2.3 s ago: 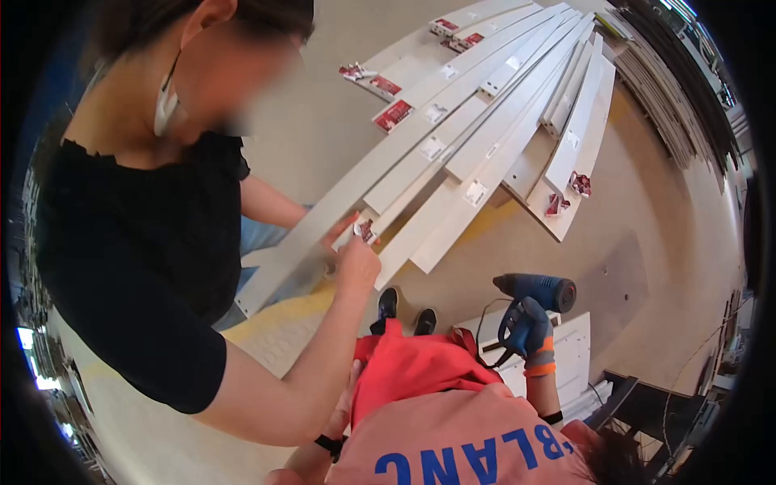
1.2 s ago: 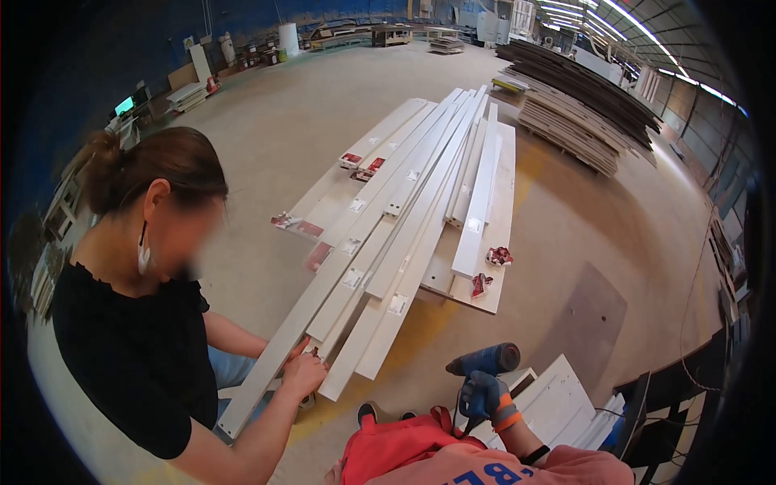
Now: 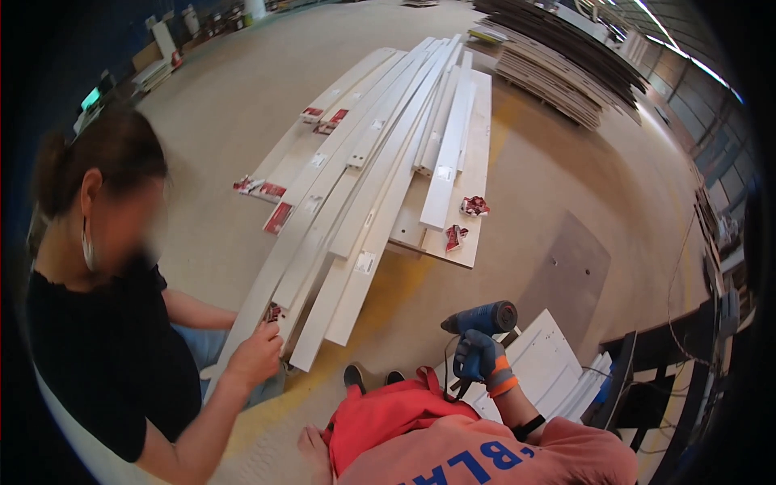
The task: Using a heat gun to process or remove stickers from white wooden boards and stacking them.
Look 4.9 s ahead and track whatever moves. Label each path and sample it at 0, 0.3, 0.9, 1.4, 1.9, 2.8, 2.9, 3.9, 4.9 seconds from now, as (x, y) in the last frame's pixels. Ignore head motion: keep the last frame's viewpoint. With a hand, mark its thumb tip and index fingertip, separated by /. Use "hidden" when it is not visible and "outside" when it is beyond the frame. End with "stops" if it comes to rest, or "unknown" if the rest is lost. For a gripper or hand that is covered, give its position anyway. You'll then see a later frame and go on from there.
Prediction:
blue heat gun: (480, 324) (472, 320) (483, 316) (492, 317) (486, 318) (490, 322) (489, 321) (486, 312) (467, 268)
left hand: (313, 424)/(321, 428) (314, 431)/(314, 428) (319, 411)/(325, 417) (341, 392)/(348, 400) (352, 400)/(353, 396) (355, 406)/(356, 401) (356, 406)/(357, 401) (384, 393)/(380, 396) (292, 304)/(294, 305)
right hand: (469, 332)/(468, 338) (466, 330)/(461, 333) (478, 323)/(475, 327) (492, 326)/(488, 331) (486, 328)/(483, 332) (491, 331)/(487, 336) (491, 330)/(487, 335) (487, 321)/(483, 324) (479, 303)/(475, 287)

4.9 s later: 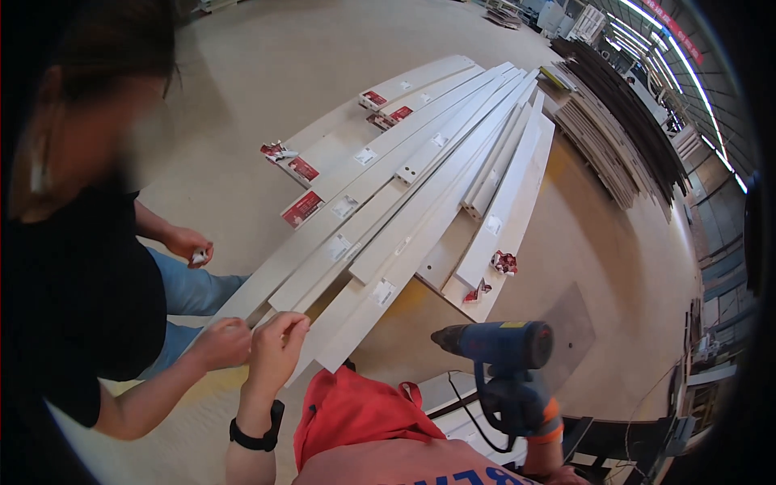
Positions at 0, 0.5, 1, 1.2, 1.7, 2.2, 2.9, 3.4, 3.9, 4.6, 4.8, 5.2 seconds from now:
blue heat gun: (497, 349) (436, 154) (360, 139) (356, 141) (360, 144) (369, 140) (338, 152) (306, 158) (310, 153) (306, 149) (296, 147) (286, 154)
long white board with red sticker: (386, 142) (386, 142) (386, 142) (386, 142) (386, 142) (381, 128) (317, 141) (331, 90) stops
left hand: (302, 324)/(303, 323) (280, 296)/(279, 293) (262, 343)/(263, 343) (263, 332)/(265, 332) (252, 324)/(253, 324) (289, 226)/(286, 234) (258, 243)/(269, 247) (243, 304)/(245, 314) (230, 315)/(228, 311) (209, 358)/(206, 354) stops
right hand: (496, 388)/(496, 368) (452, 193)/(443, 183) (387, 167)/(376, 165) (383, 171)/(372, 167) (378, 180)/(370, 172) (384, 177)/(379, 168) (358, 182)/(351, 177) (324, 188)/(327, 191) (327, 185)/(334, 190) (329, 175)/(331, 174) (317, 180)/(320, 178) (314, 187)/(312, 187)

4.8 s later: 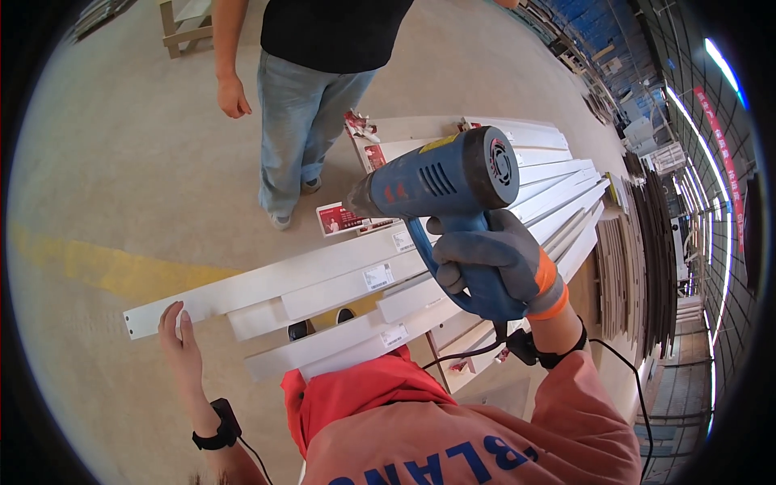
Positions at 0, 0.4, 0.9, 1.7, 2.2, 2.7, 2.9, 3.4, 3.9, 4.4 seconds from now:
blue heat gun: (441, 186) (424, 183) (457, 185) (448, 186) (464, 199) (453, 189) (452, 193) (444, 200) (444, 213) (450, 225)
left hand: (183, 314)/(181, 304) (189, 313)/(187, 302) (188, 313)/(187, 303) (196, 307)/(195, 297) (190, 312)/(188, 300) (189, 315)/(187, 302) (186, 320)/(184, 308) (171, 321)/(168, 309) (184, 283)/(185, 269) (213, 293)/(213, 278)
right hand: (450, 248)/(443, 235) (438, 249)/(430, 242) (470, 229)/(463, 237) (460, 243)/(453, 239) (475, 254)/(467, 248) (461, 243)/(452, 244) (458, 264)/(449, 248) (445, 249)/(437, 250) (430, 267)/(426, 267) (431, 277)/(422, 273)

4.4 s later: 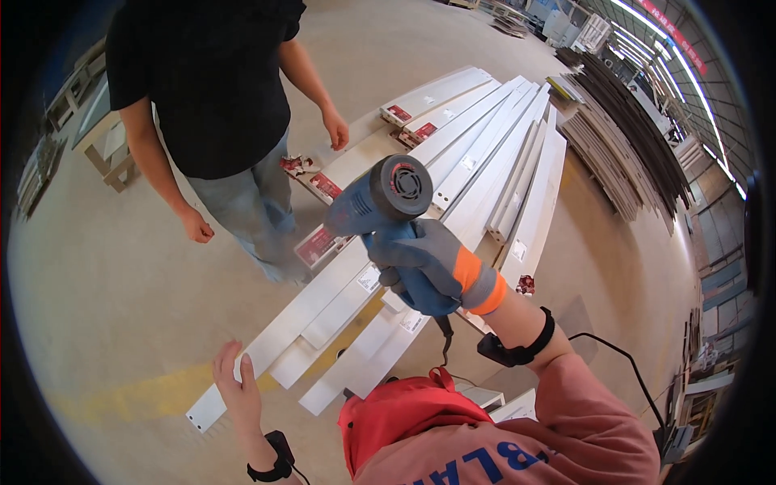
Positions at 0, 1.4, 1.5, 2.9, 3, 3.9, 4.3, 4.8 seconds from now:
blue heat gun: (378, 206) (508, 380) (509, 380) (518, 376) (521, 378) (542, 378) (532, 373) (532, 367)
left hand: (244, 358)/(239, 347) (339, 365)/(334, 350) (339, 365)/(334, 350) (349, 371)/(343, 359) (349, 374)/(344, 367) outside/(393, 478) unknown
right hand: (383, 253)/(381, 255) (501, 394)/(501, 394) (501, 393)/(501, 393) (505, 379)/(503, 383) (509, 379)/(505, 384) (529, 382)/(527, 385) (520, 375)/(513, 376) (517, 375)/(511, 373)

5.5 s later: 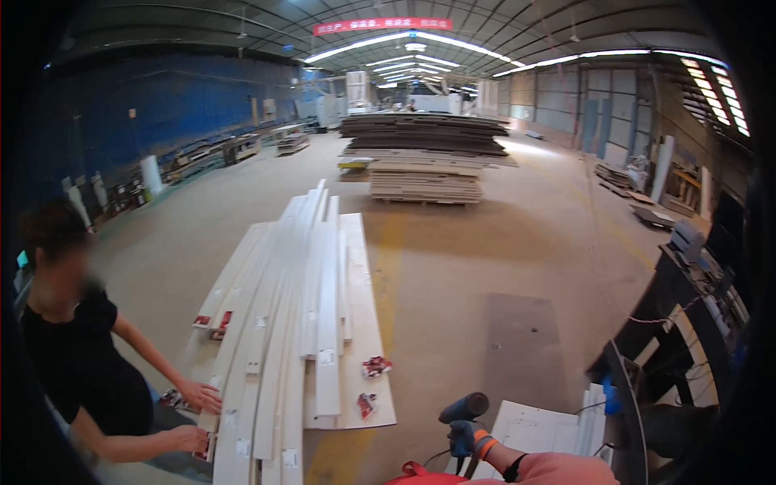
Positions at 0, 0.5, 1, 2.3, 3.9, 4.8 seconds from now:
blue heat gun: (464, 411) (457, 413) (459, 414) (471, 400) (492, 318) (487, 248)
left hand: (287, 483)/(310, 472) outside outside outside (233, 413)/(241, 415) (337, 333)/(299, 320)
right hand: (451, 423)/(454, 429) (451, 422)/(450, 425) (451, 424)/(454, 425) (463, 411)/(466, 413) (483, 337)/(485, 332) (485, 259)/(485, 256)

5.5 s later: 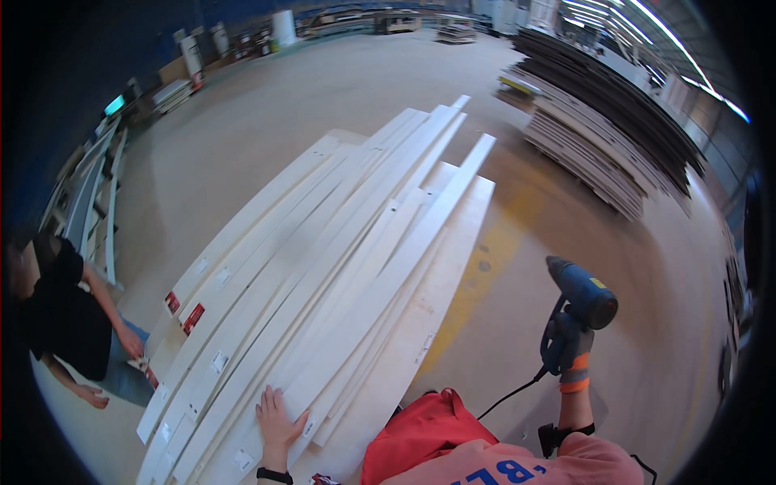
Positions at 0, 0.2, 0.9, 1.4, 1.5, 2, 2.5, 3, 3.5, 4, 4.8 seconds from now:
blue heat gun: (581, 295) (585, 241) (524, 283) (530, 287) (528, 279) (497, 246) (472, 249) (453, 268) (447, 271) (451, 265) (453, 264)
left hand: (306, 414)/(275, 391) (315, 414)/(279, 389) (316, 419)/(276, 391) (312, 420)/(273, 391) (308, 426)/(270, 396) (309, 413)/(274, 390) (318, 408)/(280, 389) (317, 417)/(274, 396) (312, 427)/(266, 395) (326, 418)/(279, 392) (336, 417)/(287, 393)
right hand: (563, 317)/(566, 310) (569, 257)/(569, 260) (518, 289)/(515, 297) (526, 300)/(520, 308) (518, 294)/(515, 297) (493, 263)/(494, 261) (470, 265)/(474, 262) (465, 289)/(471, 273) (453, 301)/(460, 281) (448, 292)/(455, 268) (447, 292)/(459, 267)

